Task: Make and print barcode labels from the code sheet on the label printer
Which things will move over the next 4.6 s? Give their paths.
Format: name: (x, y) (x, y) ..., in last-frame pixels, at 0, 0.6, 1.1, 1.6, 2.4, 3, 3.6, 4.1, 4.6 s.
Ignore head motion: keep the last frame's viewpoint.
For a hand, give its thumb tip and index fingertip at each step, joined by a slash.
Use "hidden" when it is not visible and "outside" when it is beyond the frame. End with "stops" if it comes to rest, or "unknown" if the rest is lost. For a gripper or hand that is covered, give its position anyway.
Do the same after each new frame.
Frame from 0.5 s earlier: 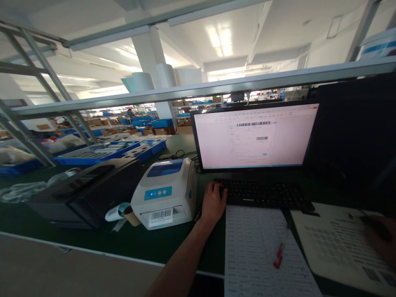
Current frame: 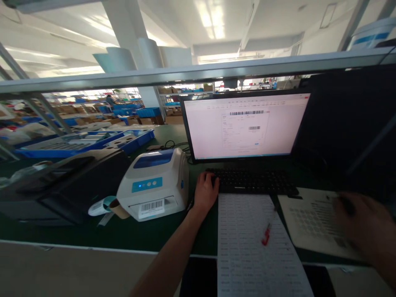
red pen: (268, 231) (268, 231) (268, 231) (268, 231) (268, 231) (268, 231) (268, 231) (265, 227) (305, 230)
left hand: (216, 179)/(216, 176) (217, 178)/(216, 174) (216, 178)/(217, 175) (217, 179)/(217, 175) (216, 178)/(216, 175) (216, 178)/(216, 175) (215, 197)/(219, 193) (243, 284)/(245, 275) outside

